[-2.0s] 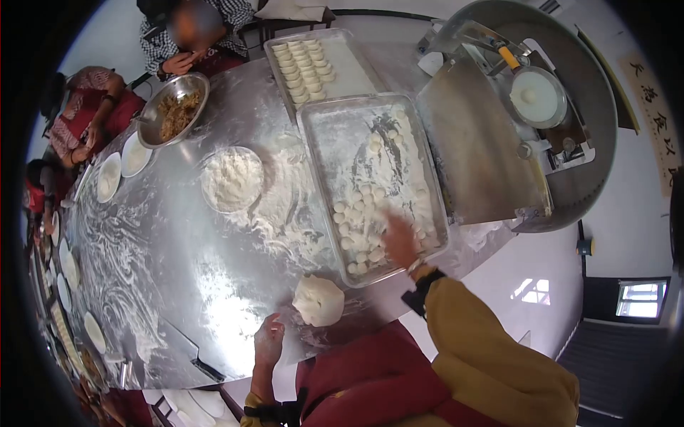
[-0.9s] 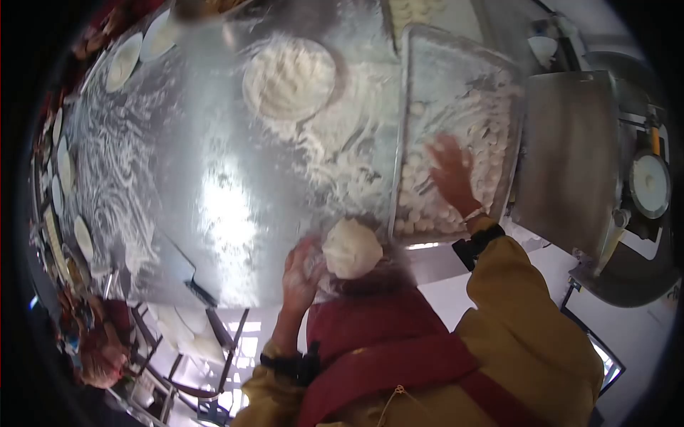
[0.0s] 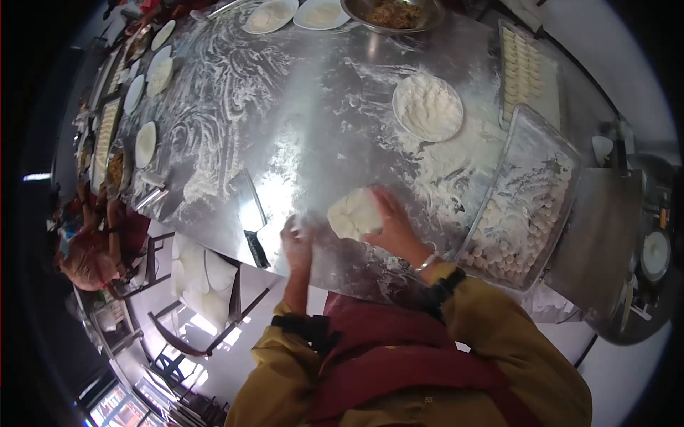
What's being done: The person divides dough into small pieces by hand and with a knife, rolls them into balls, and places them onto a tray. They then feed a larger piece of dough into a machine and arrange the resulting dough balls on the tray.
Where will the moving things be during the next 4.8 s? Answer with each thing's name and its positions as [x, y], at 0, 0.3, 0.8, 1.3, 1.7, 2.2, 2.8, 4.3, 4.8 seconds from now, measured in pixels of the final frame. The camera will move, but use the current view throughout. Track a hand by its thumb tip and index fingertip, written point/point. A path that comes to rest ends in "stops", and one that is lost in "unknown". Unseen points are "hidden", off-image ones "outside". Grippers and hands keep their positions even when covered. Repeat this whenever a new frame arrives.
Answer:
cleaver with black handle: [251, 213] [250, 202] [255, 207] [278, 205] [356, 223] [370, 231] [282, 224] [299, 188] [299, 188]
large piece of dough: [356, 215] [352, 214] [437, 191] [365, 219] [367, 216] [367, 216] [387, 246] [408, 260] [408, 260]
left hand: [308, 230]/[292, 215] [263, 237]/[245, 225] [257, 238]/[246, 231] [270, 236]/[268, 232] [334, 251]/[330, 247] [362, 241]/[359, 236] [271, 252]/[270, 246] [397, 115]/[397, 111] [448, 145]/[451, 139]
right hand: [364, 235]/[371, 191] [348, 228]/[358, 195] [431, 189]/[447, 169] [364, 236]/[382, 231] [371, 175]/[379, 153] [367, 175]/[370, 156] [384, 250]/[401, 225] [464, 103]/[478, 97] [458, 158]/[464, 150]

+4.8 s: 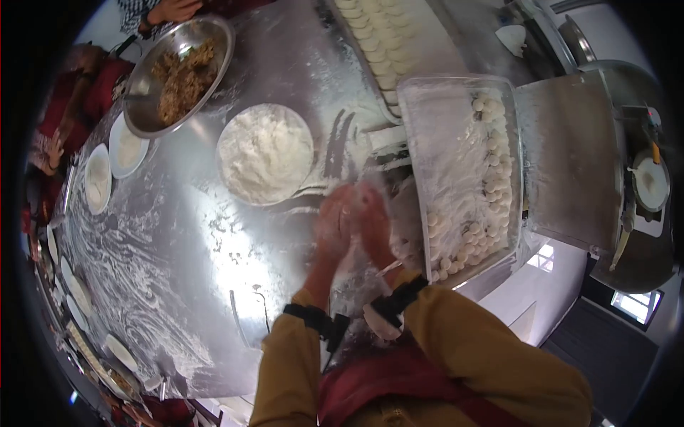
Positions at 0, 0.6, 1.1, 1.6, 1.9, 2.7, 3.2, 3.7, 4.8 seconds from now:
cut half of dough: [314, 313] [314, 313] [311, 312] [314, 311] [315, 309] [326, 303] [326, 308] [313, 309] [476, 361]
left hand: [342, 205]/[342, 188] [253, 207]/[249, 185] [308, 311]/[302, 297] [329, 324]/[320, 301] [329, 325]/[327, 302] [340, 323]/[335, 301] [346, 317]/[338, 297] [338, 320]/[337, 303] [493, 378]/[494, 355]
right hand: [363, 206]/[364, 186] [435, 136]/[447, 112] [468, 197]/[469, 174] [485, 193]/[496, 175] [454, 209]/[452, 193] [481, 212]/[482, 200] [482, 239]/[490, 207] [456, 323]/[452, 308] [512, 385]/[517, 365]

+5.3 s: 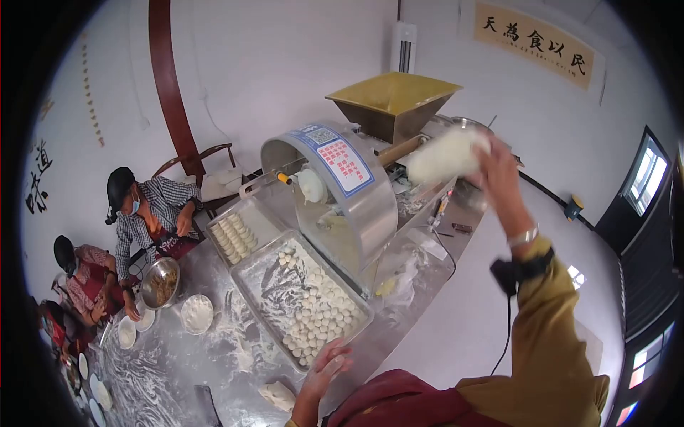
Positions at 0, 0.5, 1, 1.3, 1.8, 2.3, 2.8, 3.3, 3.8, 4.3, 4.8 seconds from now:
large piece of dough: [278, 395] [278, 395] [279, 395] [294, 394] [293, 387] [293, 387] [293, 387] [293, 387] [289, 385] [272, 387] [281, 389]
left hand: [341, 358]/[341, 341] [311, 405]/[303, 399] [282, 398]/[260, 375] [290, 395]/[281, 382] [216, 355]/[215, 350] [200, 317]/[199, 309] [223, 288]/[223, 280] [234, 372]/[233, 365] [274, 382]/[269, 367] [274, 396]/[259, 378] [285, 396]/[276, 383]
right hand: [473, 146]/[472, 135] [342, 278]/[325, 262] [301, 393]/[297, 388] [309, 386]/[306, 380] [329, 296]/[337, 280] [291, 270]/[289, 256] [292, 291]/[291, 273] [295, 304]/[289, 289] [286, 326]/[280, 313] [325, 312]/[335, 296] [299, 325]/[294, 310]

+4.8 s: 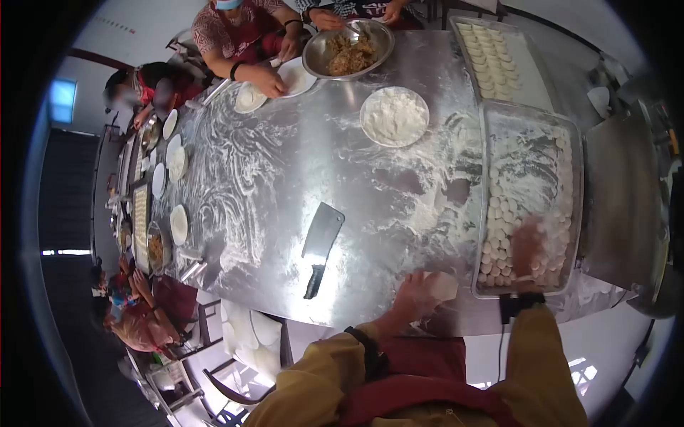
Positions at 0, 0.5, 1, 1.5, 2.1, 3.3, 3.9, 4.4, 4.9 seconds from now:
large piece of dough: [437, 287] [436, 290] [431, 290] [409, 298] [424, 310] [419, 279] [416, 256] [431, 238] [423, 242]
left hand: [435, 301]/[439, 279] [335, 284]/[322, 268] [322, 277]/[307, 263] [409, 299]/[410, 284] [422, 316]/[419, 304] [417, 276]/[414, 270] [420, 252]/[418, 244] [415, 198]/[414, 188] [404, 130]/[409, 118]
right hand: [510, 227]/[521, 210] [500, 270]/[506, 248] [436, 309]/[445, 283] [409, 305]/[413, 287] [432, 311]/[436, 296] [428, 277]/[429, 267] [422, 256]/[425, 247] [465, 250]/[466, 244] [526, 292]/[522, 292]

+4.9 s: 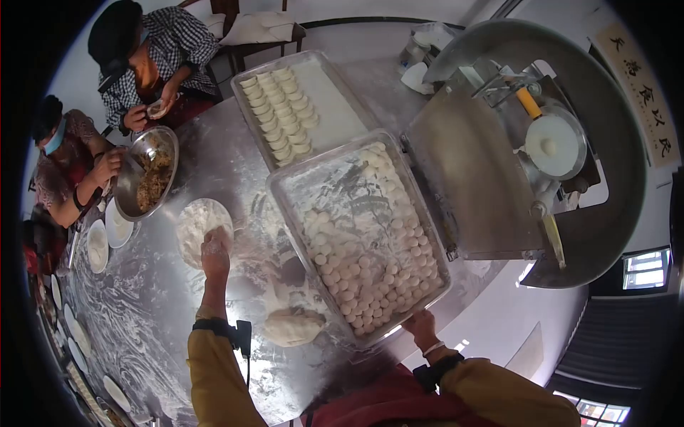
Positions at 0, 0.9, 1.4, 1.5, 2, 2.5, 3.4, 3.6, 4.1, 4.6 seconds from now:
large piece of dough: [294, 327] [294, 327] [294, 327] [294, 327] [294, 327] [292, 324] [302, 322] [302, 323] [304, 323] [314, 343]
left hand: [219, 240]/[218, 226] [311, 251]/[299, 246] [314, 243]/[299, 235] [314, 241]/[298, 233] [310, 265]/[301, 253] [293, 334]/[292, 325] [303, 339]/[291, 314] [303, 340]/[291, 315] [303, 339]/[291, 314] [305, 358]/[294, 339]
right hand: [413, 308]/[410, 309] [406, 286]/[409, 290] [360, 185]/[359, 171] [355, 227]/[349, 211] [371, 240]/[370, 229] [373, 255]/[376, 236] [342, 256]/[342, 235] [380, 251]/[380, 230] [368, 259]/[363, 242] [346, 274]/[332, 257]

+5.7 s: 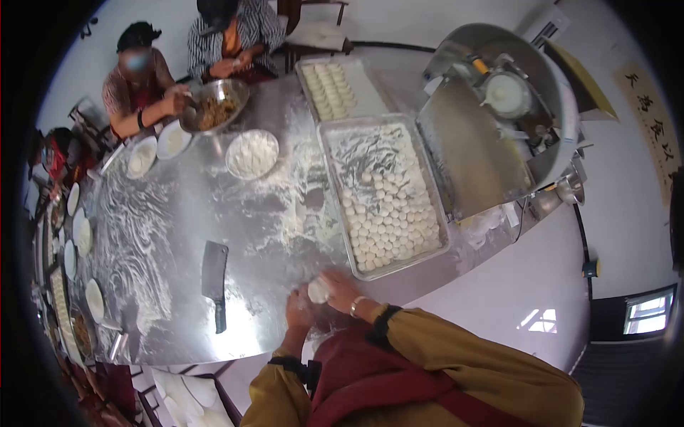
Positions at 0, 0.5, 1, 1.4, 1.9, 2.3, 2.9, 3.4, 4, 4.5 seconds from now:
cleaver with black handle: [215, 279] [215, 279] [215, 279] [215, 279] [215, 279] [215, 279] [215, 279] [215, 279] [252, 277] [284, 273]
large piece of dough: [318, 290] [384, 308] [480, 299] [522, 274] [637, 208] [483, 281] [434, 273] [401, 290] stops
left hand: [317, 304]/[306, 286] [389, 324]/[377, 302] [479, 314]/[468, 288] [513, 292]/[497, 269] [422, 303]/[410, 286] [386, 286]/[377, 278] [382, 251]/[366, 242] [257, 301]/[241, 295] [264, 313]/[256, 298] [264, 244]/[262, 238]
right hand: [330, 297]/[323, 272] [396, 301]/[392, 285] [484, 304]/[484, 286] [531, 277]/[532, 257] [627, 208]/[629, 193] [492, 275]/[491, 258] [444, 271]/[448, 260] [434, 271]/[435, 273] [399, 289]/[405, 288] [426, 290]/[430, 286]

